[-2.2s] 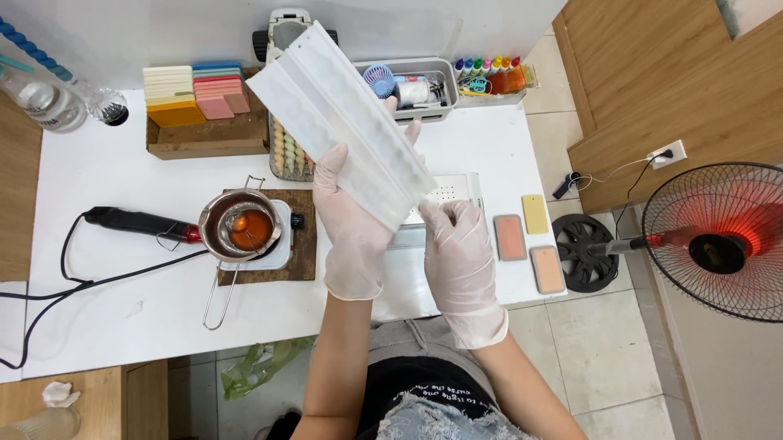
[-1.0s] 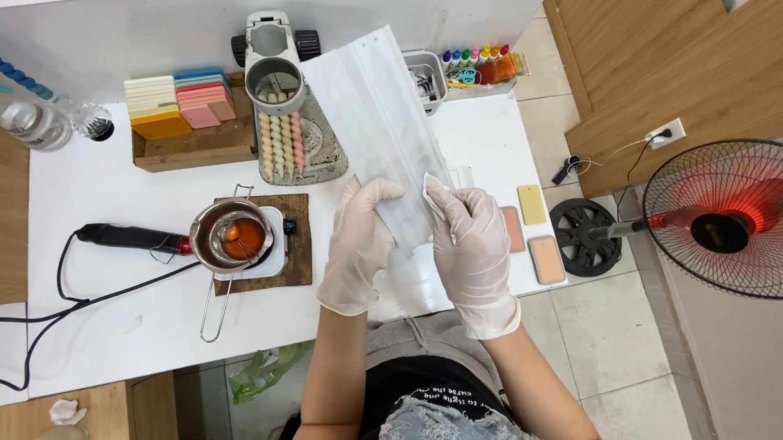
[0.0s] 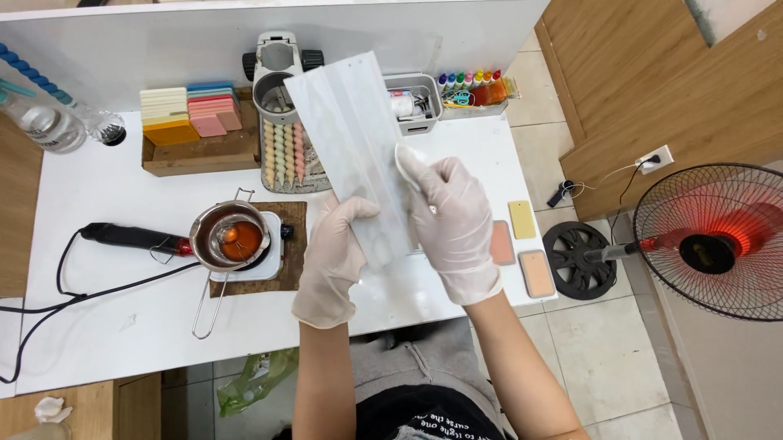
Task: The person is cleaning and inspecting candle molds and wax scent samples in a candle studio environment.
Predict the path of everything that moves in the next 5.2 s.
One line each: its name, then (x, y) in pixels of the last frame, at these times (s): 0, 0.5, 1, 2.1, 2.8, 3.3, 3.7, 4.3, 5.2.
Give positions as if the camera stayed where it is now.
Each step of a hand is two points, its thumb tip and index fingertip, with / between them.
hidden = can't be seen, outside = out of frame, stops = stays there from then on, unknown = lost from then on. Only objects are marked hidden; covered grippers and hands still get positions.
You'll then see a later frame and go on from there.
translucent silicone spiral candle mold: (355, 156) (375, 203) (382, 216) (388, 199) stops
small white wipe: (410, 165) (423, 285) (652, 221) (558, 248) (565, 259) (573, 271) (602, 351) (499, 189) (347, 263)
left hand: (370, 209)/(370, 168) (368, 193)/(366, 199) (382, 207)/(367, 198) (375, 265)/(319, 270) (330, 257)/(320, 249) (338, 277)/(340, 276) (338, 271)/(341, 265) (332, 242)/(332, 237) (337, 264)/(339, 263)
right hand: (409, 185)/(401, 153) (432, 299)/(421, 282) (641, 228)/(657, 208) (562, 245)/(556, 249) unknown

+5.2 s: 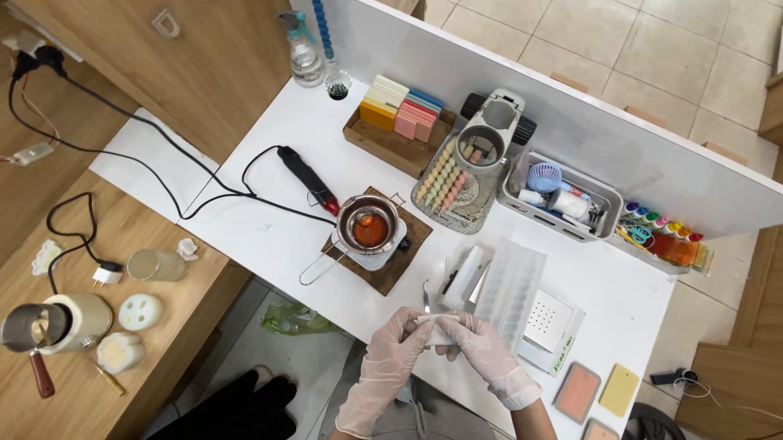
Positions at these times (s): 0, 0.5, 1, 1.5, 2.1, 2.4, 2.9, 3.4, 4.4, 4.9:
small white wipe: (437, 328) (418, 317) (418, 348) (419, 338) (448, 245) (457, 247) (465, 241) (454, 247) stops
left hand: (431, 325)/(431, 323) (404, 310)/(408, 308) (405, 334)/(406, 314) (415, 333)/(410, 328) (439, 245)/(445, 240) (451, 247)/(456, 240) (462, 243)/(468, 238) (456, 254)/(458, 247) (486, 340)/(483, 275) (444, 313)/(497, 314)
right hand: (443, 321)/(434, 327) (429, 304)/(426, 307) (423, 332)/(422, 337) (427, 320)/(424, 318) (510, 316)/(505, 303) (523, 325)/(516, 314) (531, 318)/(526, 309) (535, 324)/(541, 324) (549, 344)/(543, 354) (551, 332)/(562, 322)

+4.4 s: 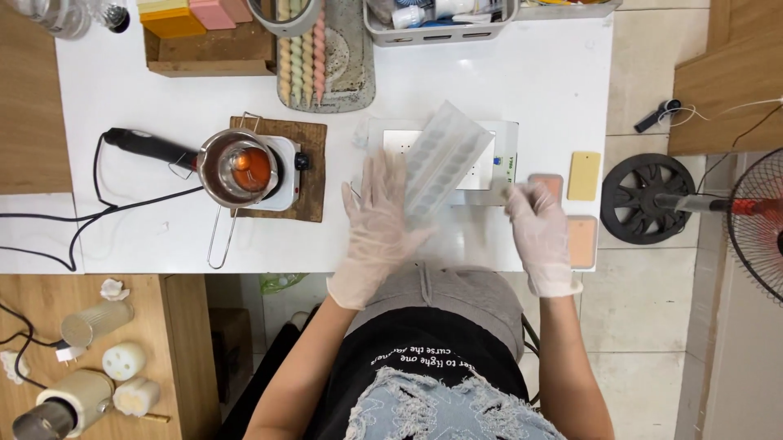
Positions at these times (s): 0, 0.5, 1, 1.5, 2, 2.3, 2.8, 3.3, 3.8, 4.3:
translucent silicone spiral candle mold: (440, 161) (447, 167) (455, 170) (503, 82) (451, 64) (434, 54) (419, 87) stops
peach wax tablet in gray mold: (581, 242) (581, 242) (581, 242) (581, 242) (581, 242) (581, 242) (581, 242) (564, 238) (575, 247) (580, 245)
left hand: (435, 217)/(400, 151) (385, 211)/(438, 183) (393, 213)/(387, 168) (342, 243)/(320, 207) (350, 262)/(320, 236) (359, 259)/(330, 233) unknown
right hand: (498, 189)/(499, 199) (503, 170)/(514, 149) (516, 169)/(511, 170) (566, 73)/(554, 70) (498, 67)/(497, 66) (475, 64)/(473, 66) (547, 65)/(572, 36) (550, 251)/(592, 245) stops

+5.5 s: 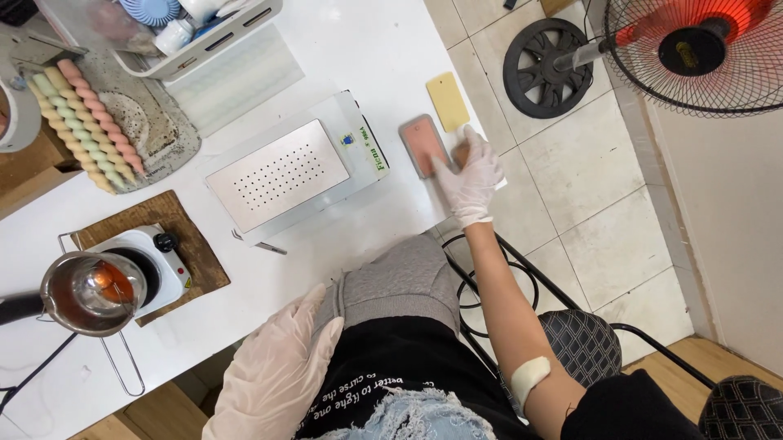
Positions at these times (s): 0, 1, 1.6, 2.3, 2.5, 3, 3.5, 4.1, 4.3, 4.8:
yellow wax tablet: (448, 101) (448, 97) (449, 95) (437, 99) (390, 156) (328, 260) (323, 271) (323, 271) (316, 268) (331, 269)
pink wax tablet in gray mold: (423, 145) (423, 145) (423, 145) (423, 145) (424, 146) (425, 149) (431, 127) (455, 103) (453, 105) (456, 114)
peach wax tablet in gray mold: (464, 155) (479, 176) (479, 176) (479, 176) (479, 176) (479, 176) (479, 176) (479, 176) (479, 176) (477, 167)
left hand: (338, 320)/(319, 282) (330, 313)/(311, 278) (326, 308)/(308, 271) (321, 283)/(304, 251) (325, 212)/(340, 189) (316, 241)/(331, 228) (296, 256)/(322, 238) (295, 258)/(320, 234) (291, 255)/(317, 232) (299, 255)/(327, 238)
right hand: (431, 162)/(470, 127) (436, 121)/(473, 82) (441, 111)/(464, 81) (441, 94)/(445, 89) (397, 148)/(392, 138) (418, 160)/(458, 117) (417, 146)/(457, 94) (438, 122)/(481, 73) (449, 119)/(497, 77) (461, 179)/(501, 156)

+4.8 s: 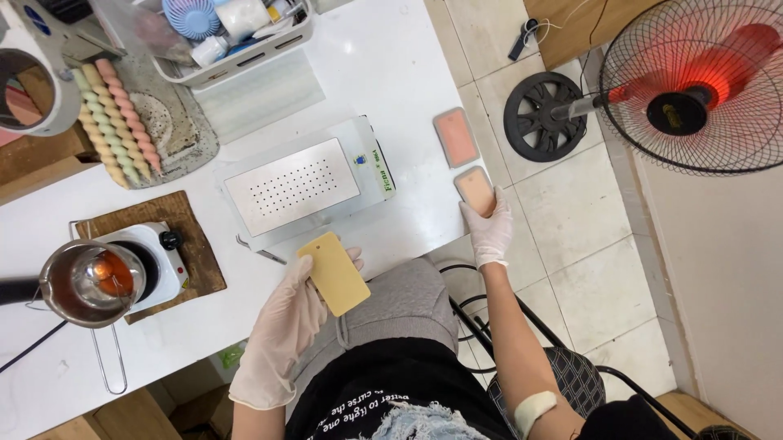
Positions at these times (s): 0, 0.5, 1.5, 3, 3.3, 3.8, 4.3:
yellow wax tablet: (334, 274) (267, 309) outside outside outside outside outside
peach wax tablet in gray mold: (476, 192) (476, 214) (476, 214) hidden hidden hidden hidden
left hand: (306, 256)/(331, 245) (191, 286)/(259, 237) outside outside outside outside outside
right hand: (459, 204)/(496, 186) (488, 198)/(517, 185) outside/(6, 294) outside outside outside outside

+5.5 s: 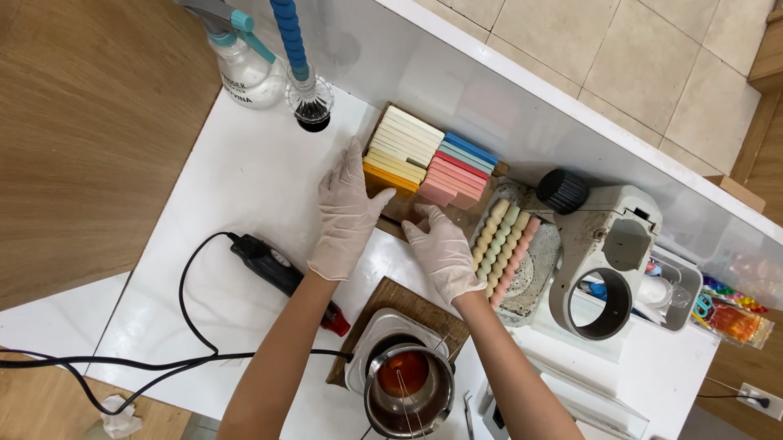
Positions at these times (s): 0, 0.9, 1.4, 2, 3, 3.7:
left hand: (390, 194)/(352, 138) (393, 204)/(362, 134) (398, 204)/(365, 134) (401, 203)/(364, 130) (390, 212)/(341, 134) (441, 321)/(410, 262)
right hand: (407, 224)/(422, 209) (439, 222)/(464, 203) (439, 223)/(476, 193) (436, 217)/(487, 182) (436, 257)/(483, 214) (640, 436)/(654, 409)

